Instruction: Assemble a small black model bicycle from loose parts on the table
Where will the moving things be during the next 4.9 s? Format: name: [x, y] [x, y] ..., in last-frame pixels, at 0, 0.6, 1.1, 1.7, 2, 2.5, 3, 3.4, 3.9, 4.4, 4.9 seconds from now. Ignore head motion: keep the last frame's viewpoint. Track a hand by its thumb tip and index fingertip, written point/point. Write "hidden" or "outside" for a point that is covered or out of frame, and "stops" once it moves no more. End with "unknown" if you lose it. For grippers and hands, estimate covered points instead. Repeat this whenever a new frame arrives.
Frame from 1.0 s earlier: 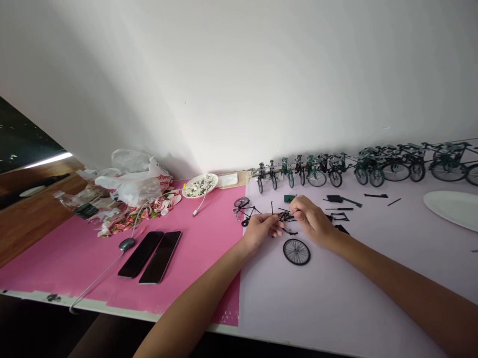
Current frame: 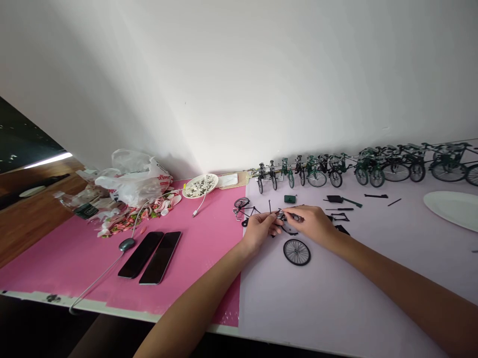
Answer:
left hand: [278, 213]/[282, 218] [277, 213]/[281, 216] [276, 212]/[280, 215] [284, 217]/[285, 221] [276, 212]/[278, 212] [268, 207]/[267, 206] [268, 209]/[268, 207] [269, 210]/[270, 207] stops
right hand: [289, 214]/[281, 214] [289, 209]/[286, 210] [293, 204]/[291, 205] [288, 214]/[282, 215] [305, 195]/[299, 193] [296, 215]/[296, 218] [285, 225]/[283, 231] [285, 225]/[287, 231] [286, 223]/[291, 227] [290, 222]/[288, 228] [290, 223]/[289, 229]

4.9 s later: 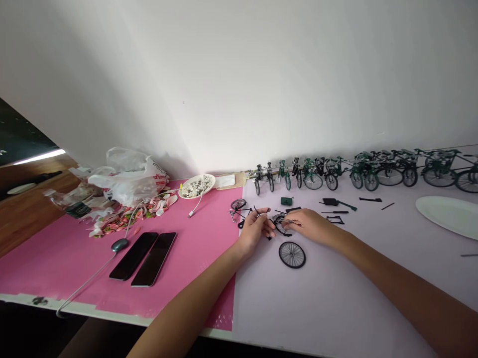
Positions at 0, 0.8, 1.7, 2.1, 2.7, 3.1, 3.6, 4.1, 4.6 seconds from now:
left hand: [268, 213]/[269, 211] [273, 213]/[275, 215] [282, 219]/[287, 224] [282, 218]/[287, 225] [280, 218]/[287, 222] [280, 218]/[284, 219] [284, 224]/[283, 225] [279, 217]/[281, 228] [282, 218]/[278, 220]
right hand: [287, 225]/[285, 231] [289, 215]/[285, 220] [289, 213]/[283, 218] [289, 213]/[286, 221] [285, 212]/[283, 218] [282, 212]/[282, 215] [283, 212]/[284, 219] [283, 214]/[283, 222] [284, 213]/[280, 212]

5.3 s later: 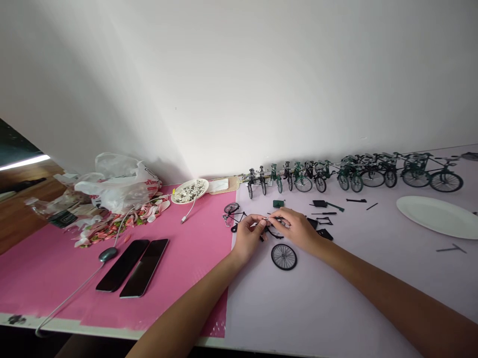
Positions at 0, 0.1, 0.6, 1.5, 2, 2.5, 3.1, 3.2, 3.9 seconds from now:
right hand: [272, 220]/[271, 222] [272, 220]/[271, 221] [273, 222]/[272, 221] [273, 220]/[280, 228] [273, 222]/[278, 226] [272, 222]/[279, 229] [273, 220]/[282, 229] [273, 219]/[280, 229] [269, 233]/[267, 229]

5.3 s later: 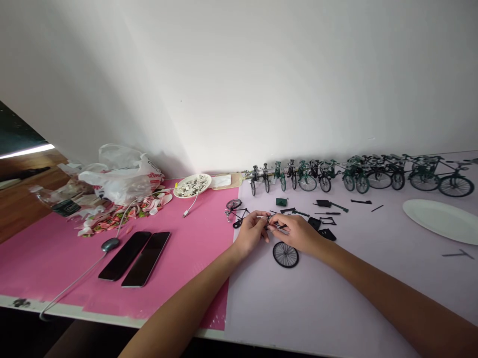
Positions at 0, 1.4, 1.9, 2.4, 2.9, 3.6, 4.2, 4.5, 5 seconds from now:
left hand: [270, 217]/[270, 217] [270, 222]/[272, 221] [271, 224]/[274, 222] [271, 225]/[275, 226] stops

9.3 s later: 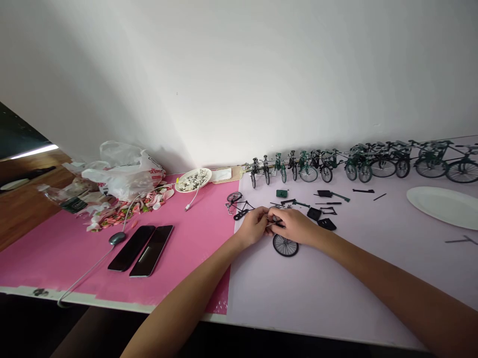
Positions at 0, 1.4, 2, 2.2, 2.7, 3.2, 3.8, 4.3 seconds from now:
left hand: [269, 219]/[273, 220] [272, 211]/[273, 214] [271, 212]/[271, 212] [272, 212]/[271, 212] [268, 214]/[272, 211] [270, 211]/[273, 212] [271, 212]/[273, 214] [272, 208]/[274, 214]
right hand: [273, 227]/[271, 225] [272, 222]/[268, 215] [272, 220]/[269, 210] [272, 220]/[268, 213] [272, 220]/[268, 217] [272, 221]/[268, 220] stops

